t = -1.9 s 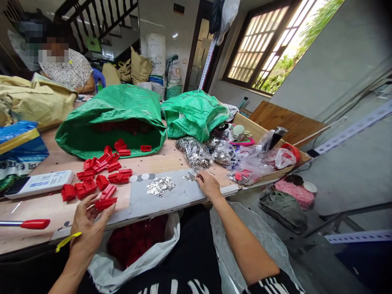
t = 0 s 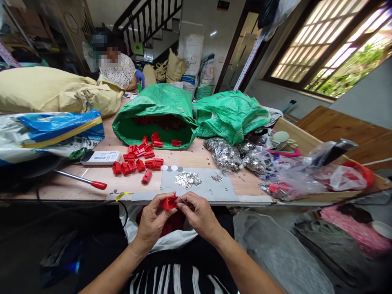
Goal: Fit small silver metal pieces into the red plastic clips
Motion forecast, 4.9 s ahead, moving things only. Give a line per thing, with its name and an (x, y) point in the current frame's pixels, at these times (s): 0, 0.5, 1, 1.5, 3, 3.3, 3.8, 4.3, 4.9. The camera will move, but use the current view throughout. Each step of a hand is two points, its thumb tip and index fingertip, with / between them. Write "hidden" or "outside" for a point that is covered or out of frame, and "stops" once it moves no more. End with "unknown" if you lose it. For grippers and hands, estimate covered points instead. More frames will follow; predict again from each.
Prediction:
red plastic clip: (169, 202) (172, 203) (175, 204) (176, 214) (163, 195) (166, 195) (168, 197) (170, 196) (167, 191)
small yellow-handled screwdriver: (187, 204) (191, 198) (192, 199) (188, 206) (187, 184) (182, 197) (183, 198) (184, 195) (183, 192)
flat silver metal piece: hidden hidden hidden hidden (179, 189) (172, 195) hidden hidden hidden
left hand: (174, 208)/(173, 195) (174, 209)/(174, 196) (179, 210)/(180, 197) (181, 219)/(183, 206) (163, 195)/(161, 183) (165, 195)/(164, 181) (167, 197)/(167, 184) (172, 202)/(170, 185) (172, 198)/(172, 187)
right hand: (179, 203)/(175, 205) (180, 199)/(185, 200) (180, 205)/(188, 202) (183, 216)/(185, 208) (183, 188)/(181, 188) (177, 198)/(172, 200) (176, 204)/(176, 198) (173, 201)/(181, 199) (182, 194)/(178, 191)

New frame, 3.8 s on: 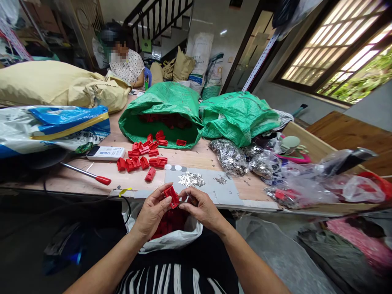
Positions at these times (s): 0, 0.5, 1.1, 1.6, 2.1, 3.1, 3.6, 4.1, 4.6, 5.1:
small yellow-handled screwdriver: (186, 199) (188, 196) (186, 193) (185, 194) (183, 194) (179, 198) (181, 196) (182, 199) (178, 200) (183, 200)
left hand: (171, 197)/(171, 184) (176, 202)/(174, 185) (175, 198)/(175, 187) (176, 197)/(180, 185) (174, 197)/(178, 185) (172, 198)/(177, 187) (172, 199)/(175, 189) stops
right hand: (180, 205)/(180, 199) (176, 202)/(184, 200) (186, 194)/(181, 191) (185, 195)/(182, 192) (184, 195)/(180, 194) (182, 199)/(177, 199) (184, 198)/(177, 195) (185, 201)/(180, 199) (182, 201)/(177, 201) (182, 200)/(177, 202)

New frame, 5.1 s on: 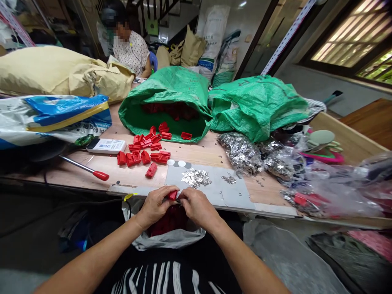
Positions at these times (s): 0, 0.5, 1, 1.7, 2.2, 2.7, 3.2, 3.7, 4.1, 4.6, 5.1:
red plastic clip: (173, 195) (167, 195) (173, 203) (163, 219) hidden hidden hidden hidden hidden hidden hidden
red plastic clip: (151, 170) (151, 170) (151, 170) (151, 170) (151, 170) (152, 172) (154, 172) (161, 184) (175, 204) (172, 199) (171, 200)
small yellow-handled screwdriver: (185, 202) (190, 202) (185, 204) hidden hidden hidden (251, 181) (228, 184) (199, 187) (191, 192) (189, 192)
small metal spring: hidden hidden hidden hidden hidden hidden hidden (218, 186) (187, 190) (179, 197) (177, 196)
left hand: (174, 201)/(179, 191) (174, 198)/(172, 190) (168, 196)/(173, 198) (170, 217)/(169, 216) (169, 218)/(170, 210) (155, 180)/(150, 172) (152, 176)/(154, 175) (161, 190)/(159, 180) (174, 205)/(173, 202) (170, 199)/(170, 186) (181, 213)/(182, 191)
right hand: (184, 200)/(179, 202) (191, 203)/(185, 197) (181, 210)/(175, 198) (197, 200)/(190, 198) (244, 184)/(241, 179) (240, 175)/(238, 174) (244, 178)/(244, 177) (219, 183)/(220, 184) (190, 189)/(192, 190) (182, 195)/(184, 197) (180, 193)/(183, 195)

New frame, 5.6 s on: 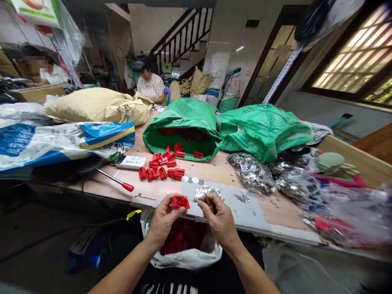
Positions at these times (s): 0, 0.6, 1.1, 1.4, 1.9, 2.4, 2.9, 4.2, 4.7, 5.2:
red plastic clip: (179, 203) (184, 210) (184, 211) (184, 213) (184, 213) (186, 212) (189, 218) (187, 215) (185, 213) (180, 204)
small yellow-handled screwdriver: (208, 202) (197, 210) (198, 212) (198, 213) (205, 210) (205, 210) (205, 211) (206, 211) (202, 212) (191, 212)
small metal spring: (196, 200) (192, 208) hidden hidden hidden hidden hidden hidden hidden hidden
left hand: (184, 209)/(183, 199) (188, 215)/(187, 202) (188, 216)/(187, 203) (188, 217)/(187, 204) (188, 218)/(187, 204) (189, 218)/(188, 204) (194, 221)/(193, 207) (190, 220)/(189, 205) (188, 217)/(188, 205) (180, 210)/(186, 200)
right hand: (198, 202)/(200, 204) (194, 210)/(191, 212) (194, 212)/(190, 214) (194, 213)/(188, 214) (195, 209)/(197, 213) (194, 209)/(197, 213) (196, 213)/(200, 213) (195, 211)/(199, 212) (193, 212)/(195, 212) (193, 216)/(189, 212)

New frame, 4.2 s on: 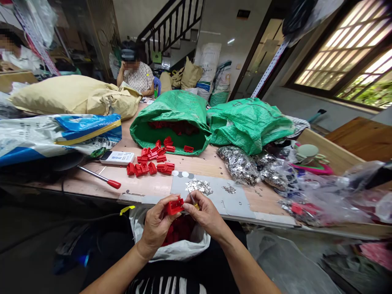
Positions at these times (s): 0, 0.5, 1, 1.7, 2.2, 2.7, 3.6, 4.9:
red plastic clip: (175, 207) (174, 205) (169, 197) (169, 198) (169, 197) (169, 198) (170, 199) (174, 204)
small yellow-handled screwdriver: (194, 202) (191, 203) (181, 203) (176, 203) (175, 203) (175, 203) (176, 203) (191, 205)
left hand: (178, 211)/(178, 198) (177, 209)/(177, 198) (169, 202)/(176, 192) (170, 203)/(176, 189) (170, 204)/(175, 189) (168, 204)/(176, 189) (170, 204)/(176, 189) (178, 200)/(175, 195)
right hand: (184, 203)/(188, 203) (182, 204)/(184, 204) (182, 208)/(178, 204) (179, 206)/(174, 205) (178, 206)/(171, 204) (177, 204)/(171, 202) (178, 203)/(175, 205) (180, 205)/(178, 194)

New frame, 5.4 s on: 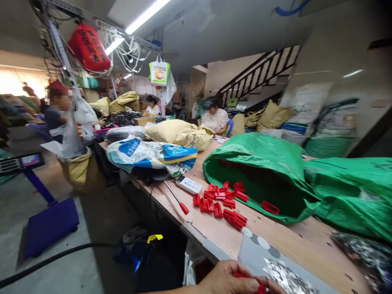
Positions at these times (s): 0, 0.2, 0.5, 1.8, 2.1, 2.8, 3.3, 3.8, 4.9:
red plastic clip: (252, 283) (253, 284) outside outside outside outside outside outside (254, 282)
left hand: (254, 284)/(251, 279) (255, 283)/(258, 288) (255, 280)/outside outside outside outside outside/(250, 293) outside/(250, 274) (260, 290)/(253, 259)

